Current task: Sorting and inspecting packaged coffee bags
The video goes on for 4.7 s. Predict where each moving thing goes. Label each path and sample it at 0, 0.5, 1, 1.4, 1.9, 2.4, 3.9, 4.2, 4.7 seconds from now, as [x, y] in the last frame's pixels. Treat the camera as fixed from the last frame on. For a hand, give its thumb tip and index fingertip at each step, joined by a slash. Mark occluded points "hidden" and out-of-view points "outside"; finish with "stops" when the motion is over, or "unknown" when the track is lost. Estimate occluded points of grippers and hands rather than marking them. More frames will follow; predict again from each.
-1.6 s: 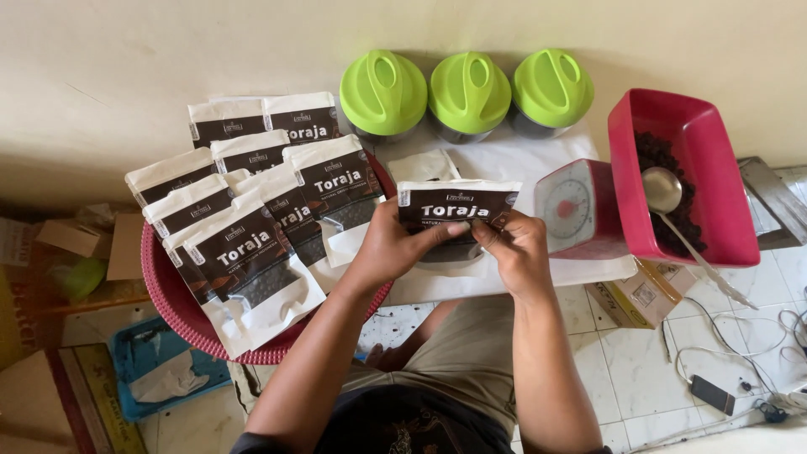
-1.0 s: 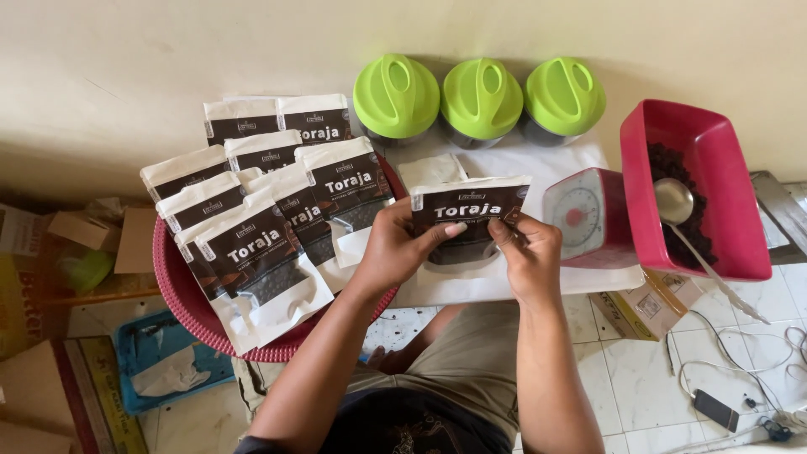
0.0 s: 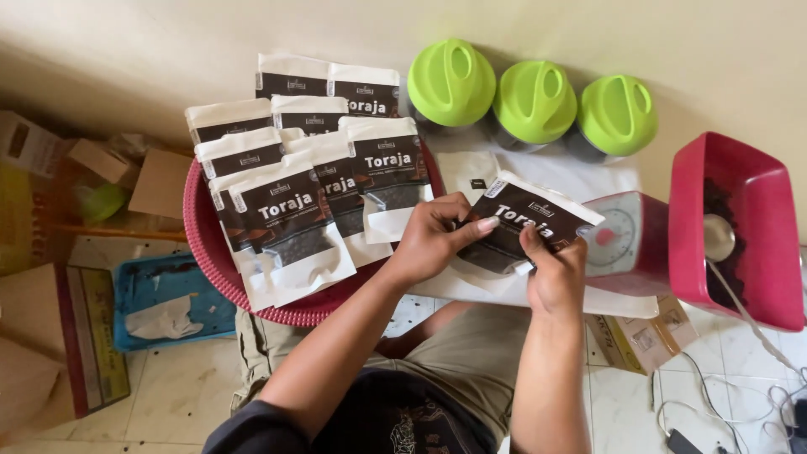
brown and white Toraja coffee bag: [520, 232] [483, 207] [401, 137] [322, 146] stops
white coffee bag with small black label: [469, 184] [469, 184] [469, 184] [469, 184] [492, 201] [567, 209] [558, 257] stops
white coffee bag with small black label: hidden hidden hidden hidden hidden [490, 199] [546, 202] [552, 195] [552, 195]
left hand: [493, 228]/[475, 237] [441, 207]/[443, 218] [185, 228]/[213, 216] [275, 220]/[290, 217] [441, 247]/[447, 258] [492, 269]/[491, 277] [463, 282]/[462, 289] [458, 279]/[456, 290] [479, 317]/[464, 279]
right hand: [520, 220]/[530, 207] [500, 251]/[497, 257] [415, 195]/[413, 211] [513, 226]/[512, 226] [485, 229]/[538, 208] [607, 239]/[604, 234] [508, 237]/[531, 224] [477, 243]/[514, 217] [491, 265]/[509, 255]

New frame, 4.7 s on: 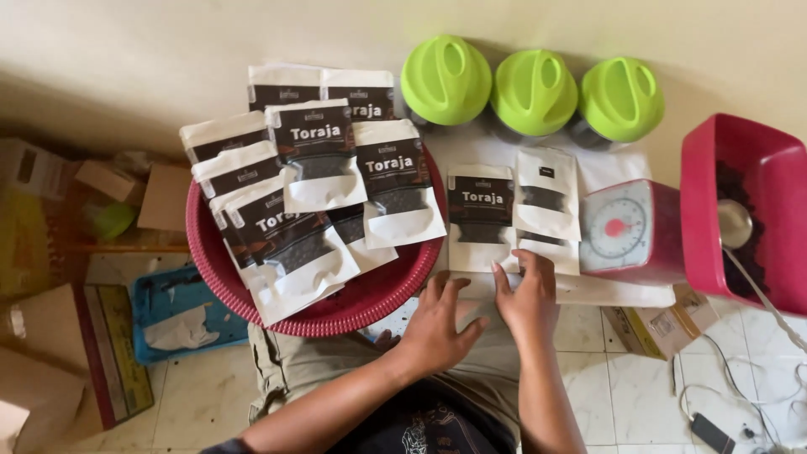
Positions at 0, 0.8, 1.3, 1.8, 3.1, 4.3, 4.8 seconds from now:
brown and white Toraja coffee bag: [480, 218] [515, 281] [546, 267] [538, 246] [519, 247] stops
left hand: [485, 321]/[468, 283] [517, 291]/[460, 243] [546, 262]/[534, 258] [533, 256]/[512, 252] [501, 237]/[465, 243] [511, 258]/[497, 262] [517, 256]/[505, 253]
right hand: [496, 266]/[513, 254] [524, 319]/[526, 311] [551, 247]/[557, 252] [550, 238]/[548, 251] [521, 264]/[530, 275] [521, 263]/[513, 264] [508, 273]/[510, 266]

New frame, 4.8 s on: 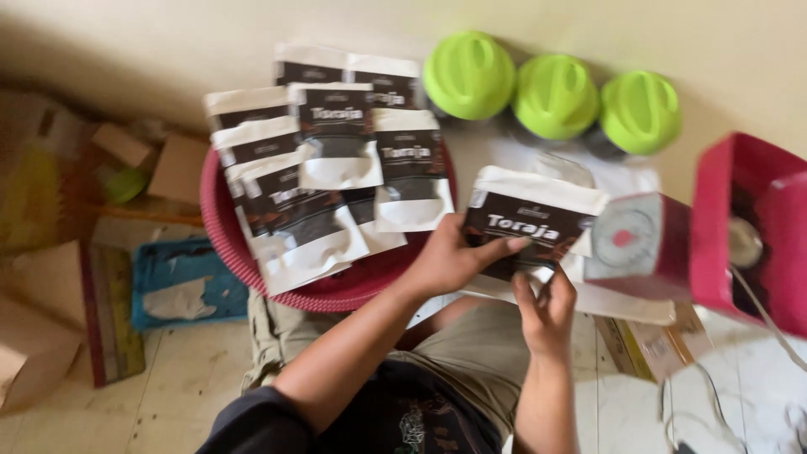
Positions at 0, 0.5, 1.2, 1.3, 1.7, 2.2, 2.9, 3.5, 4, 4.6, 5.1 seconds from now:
brown and white Toraja coffee bag: [526, 235] [577, 203] [358, 219] stops
white coffee bag with small black label: [562, 169] [562, 169] [562, 169] [562, 169] [563, 211] [529, 248] [550, 254] [562, 246] [549, 244] [562, 239] [550, 230]
left hand: [530, 245]/[517, 242] [348, 210]/[327, 160] [359, 237]/[360, 232] [402, 249]/[402, 246] [517, 279]/[511, 261] [521, 251]/[490, 220] [543, 249]/[533, 238] [575, 237]/[555, 234] [563, 240]/[542, 239] [541, 237]/[489, 230] [528, 223]/[499, 229]
right hand: [516, 265]/[519, 259] [541, 267]/[534, 274] [516, 271]/[512, 274] [547, 260]/[548, 257] [519, 259]/[539, 236] [537, 268]/[561, 256] [559, 269]/[567, 264] [589, 245]/[585, 266] [582, 233]/[576, 253] [556, 235]/[556, 225] [551, 244]/[567, 222]

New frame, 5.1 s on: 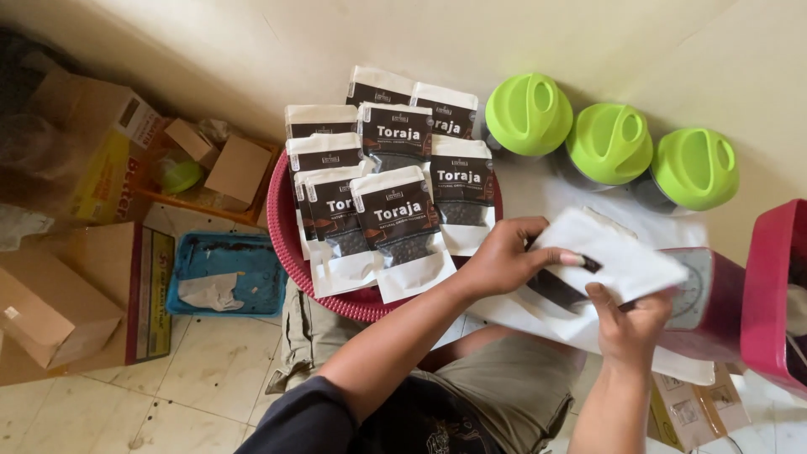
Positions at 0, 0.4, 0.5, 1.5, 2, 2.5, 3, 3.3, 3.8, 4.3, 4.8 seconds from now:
white coffee bag with small black label: [608, 246] [608, 246] [608, 246] [608, 246] [608, 246] [608, 246] [592, 261] [571, 269] [593, 265] [615, 267] [604, 274]
white coffee bag with small black label: [593, 269] [584, 274] [577, 272] [567, 273] [539, 247] [373, 181] stops
left hand: [577, 257]/[546, 260] [564, 263]/[545, 262] [563, 260]/[541, 262] [582, 276]/[562, 265] [521, 248]/[511, 249] [255, 226]/[272, 232] [454, 271]/[459, 283] [550, 312]/[547, 293] [587, 270]/[548, 235] [592, 239]/[583, 196] [621, 269]/[611, 251]
right hand: [593, 282]/[611, 263] [604, 278]/[598, 279] [601, 273]/[596, 288] [589, 278]/[585, 285] [551, 266]/[546, 275] [428, 213]/[441, 194] [562, 289]/[581, 269] [529, 306]/[541, 293] [599, 295]/[620, 287] [634, 297]/[633, 295] [617, 293]/[612, 298]

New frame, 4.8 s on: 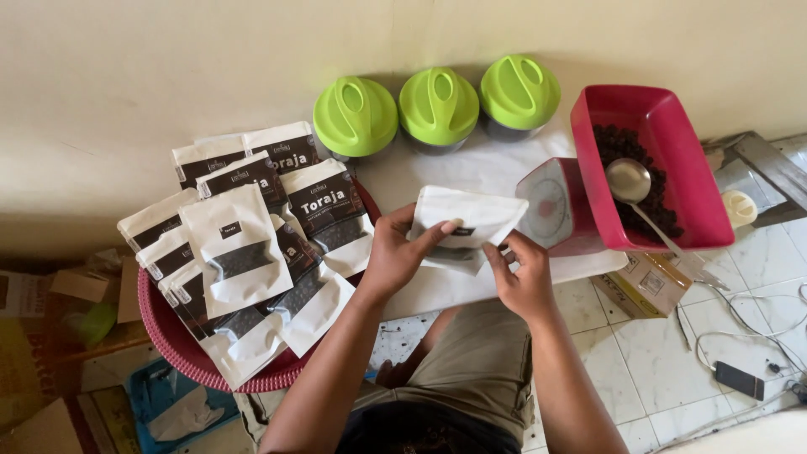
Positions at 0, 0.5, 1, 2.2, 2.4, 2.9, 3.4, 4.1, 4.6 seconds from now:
white coffee bag with small black label: [463, 235] [472, 242] [463, 230] [456, 242] [466, 246] [467, 243] [419, 239] [316, 200] [239, 230]
left hand: [462, 228]/[452, 215] [475, 232]/[464, 233] [465, 236]/[451, 242] [440, 239]/[434, 246] [445, 245]/[437, 255] [452, 250]/[434, 249] [404, 245]/[392, 259] [193, 300]/[168, 279] [239, 327]/[238, 313]
right hand: [487, 243]/[487, 249] [486, 217]/[492, 246] [473, 226]/[486, 258] [470, 241]/[480, 272] [454, 243]/[462, 222] [457, 243]/[468, 221] [463, 238]/[461, 254] [359, 200]/[366, 183] [424, 277]/[423, 280]

